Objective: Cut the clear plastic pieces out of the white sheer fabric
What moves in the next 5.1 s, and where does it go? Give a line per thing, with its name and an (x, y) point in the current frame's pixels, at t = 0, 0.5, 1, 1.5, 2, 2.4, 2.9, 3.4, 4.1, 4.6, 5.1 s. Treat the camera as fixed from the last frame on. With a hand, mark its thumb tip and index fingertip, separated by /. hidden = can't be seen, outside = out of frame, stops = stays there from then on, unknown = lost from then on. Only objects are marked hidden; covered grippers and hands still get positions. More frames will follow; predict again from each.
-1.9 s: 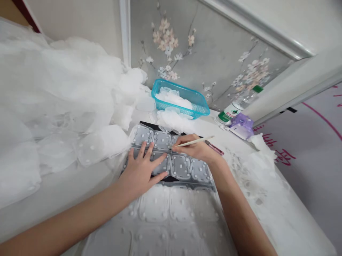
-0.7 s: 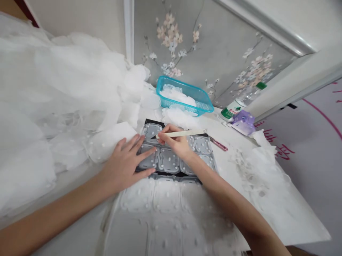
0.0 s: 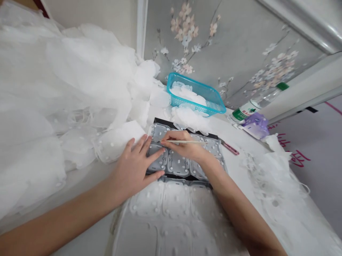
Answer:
white-handled craft knife: (181, 142) (182, 142) (191, 137) (191, 136) (216, 156) (216, 173) (216, 184) (217, 171) (216, 168) (221, 173) (217, 171)
left hand: (162, 170)/(163, 149) (163, 170)/(162, 151) (163, 171)/(165, 151) (163, 170)/(165, 150) (167, 181)/(174, 167) (168, 187)/(175, 174) (169, 184)/(176, 175) (169, 182)/(179, 175) (173, 190)/(181, 174) stops
right hand: (162, 143)/(164, 147) (163, 144)/(165, 147) (166, 143)/(170, 146) (170, 143)/(174, 146) (190, 156)/(192, 158) (187, 172)/(188, 173) (189, 177)/(187, 182) (195, 174)/(194, 176) stops

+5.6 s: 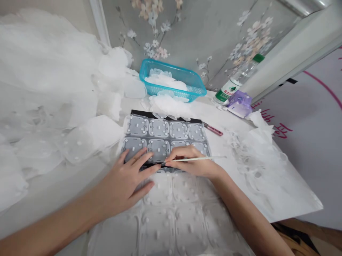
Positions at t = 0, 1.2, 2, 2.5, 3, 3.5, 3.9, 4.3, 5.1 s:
white-handled craft knife: (194, 159) (217, 148) (220, 162) (217, 154) (227, 154) (214, 147) (218, 148) (215, 154) (224, 144)
left hand: (150, 182)/(160, 168) (184, 185)/(184, 161) (178, 176)/(180, 165) (178, 175)/(181, 165) stops
right hand: (168, 165)/(168, 166) (195, 153)/(196, 154) (197, 164)/(192, 166) (196, 161)/(194, 162) (204, 161)/(203, 163) (199, 158)/(198, 158) (198, 155)/(200, 159) (198, 160)/(195, 161) (207, 154)/(210, 154)

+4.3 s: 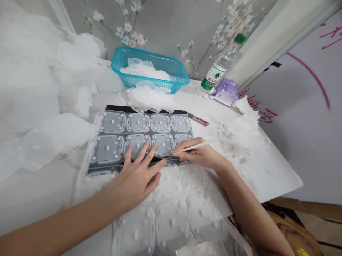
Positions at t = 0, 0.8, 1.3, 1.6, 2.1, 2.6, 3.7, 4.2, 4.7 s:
white-handled craft knife: (194, 146) (202, 135) (206, 133) (202, 133) (201, 139) (206, 140) (207, 140) (216, 132) (213, 135)
left hand: (157, 172)/(164, 162) (156, 173)/(165, 160) (181, 172)/(184, 158) stops
right hand: (176, 155)/(176, 157) (185, 148)/(190, 148) (188, 135)/(201, 147) (186, 139)/(199, 148) (184, 145)/(198, 151) (187, 146)/(199, 153) (188, 147)/(199, 154) (198, 147)/(203, 150) (191, 147)/(197, 151)

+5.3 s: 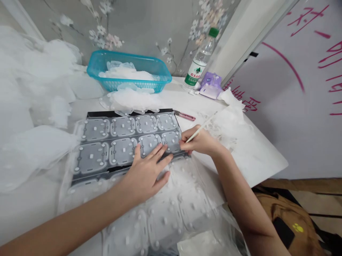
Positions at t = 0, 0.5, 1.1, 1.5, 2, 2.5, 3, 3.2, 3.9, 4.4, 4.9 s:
white-handled craft knife: (198, 132) (192, 133) (196, 129) (211, 121) (126, 160) (111, 170) (119, 167) (122, 168) (144, 142) (141, 130) (116, 167)
sheer fabric sheet with clear plastic pieces: (139, 166) (139, 166) (139, 166) (139, 166) (139, 166) (139, 166) (139, 166) (139, 166) (144, 161) (142, 146) (141, 145)
left hand: (169, 171)/(172, 157) (168, 171)/(172, 158) (169, 171)/(172, 158) (145, 186)/(150, 160) (84, 216)/(85, 184) (81, 215)/(84, 186) (80, 214)/(86, 187) (78, 215)/(83, 187) (93, 196)/(91, 158) (93, 196)/(107, 163) (91, 184)/(105, 157)
right hand: (182, 146)/(189, 148) (177, 145)/(184, 150) (184, 143)/(190, 145) (186, 123)/(188, 133) (94, 172)/(102, 169) (78, 182)/(89, 184) (89, 177)/(97, 184) (88, 181)/(97, 186) (130, 137)/(129, 121) (129, 123)/(127, 109) (81, 179)/(91, 177)

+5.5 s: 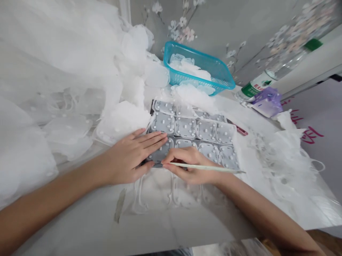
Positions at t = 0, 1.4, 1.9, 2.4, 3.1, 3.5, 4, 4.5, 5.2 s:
white-handled craft knife: (202, 168) (204, 166) (216, 156) (231, 162) (239, 167) (249, 171) (241, 161) (244, 163) (259, 166)
left hand: (155, 160)/(168, 141) (157, 161)/(168, 141) (155, 160)/(168, 141) (161, 168)/(180, 162) (172, 175)/(180, 168) (172, 174)/(179, 167) (174, 178)/(184, 168) (175, 177)/(183, 168) (207, 184)/(209, 168)
right hand: (166, 168)/(167, 169) (169, 167)/(168, 170) (177, 164)/(178, 168) (198, 165)/(197, 166) (198, 167)/(195, 167) (210, 168)/(203, 171) (206, 166)/(203, 166) (211, 166)/(205, 167) (225, 166)/(223, 166)

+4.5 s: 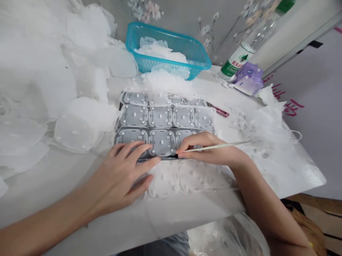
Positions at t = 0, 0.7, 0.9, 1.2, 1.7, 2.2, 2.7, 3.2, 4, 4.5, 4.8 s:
white-handled craft knife: (214, 147) (231, 148) (234, 151) (246, 158) (246, 146) (251, 143) (260, 148) (264, 152) (270, 141) (289, 135) (244, 141)
left hand: (149, 173)/(159, 162) (182, 175)/(186, 158) (180, 172)/(185, 156) (177, 172)/(183, 154) (182, 175)/(193, 155) (181, 174)/(190, 157) (210, 171)/(212, 155) (209, 170)/(211, 155) (208, 170)/(210, 156) (207, 163)/(208, 149) (160, 135)/(164, 119)
right hand: (182, 156)/(178, 158) (199, 153)/(198, 154) (203, 153)/(200, 156) (211, 153)/(211, 160) (212, 152)/(212, 157) (219, 149)/(217, 151) (227, 150)/(226, 150) (231, 153)/(226, 154) (238, 151)/(234, 152) (250, 129)/(246, 128) (248, 127)/(237, 116)

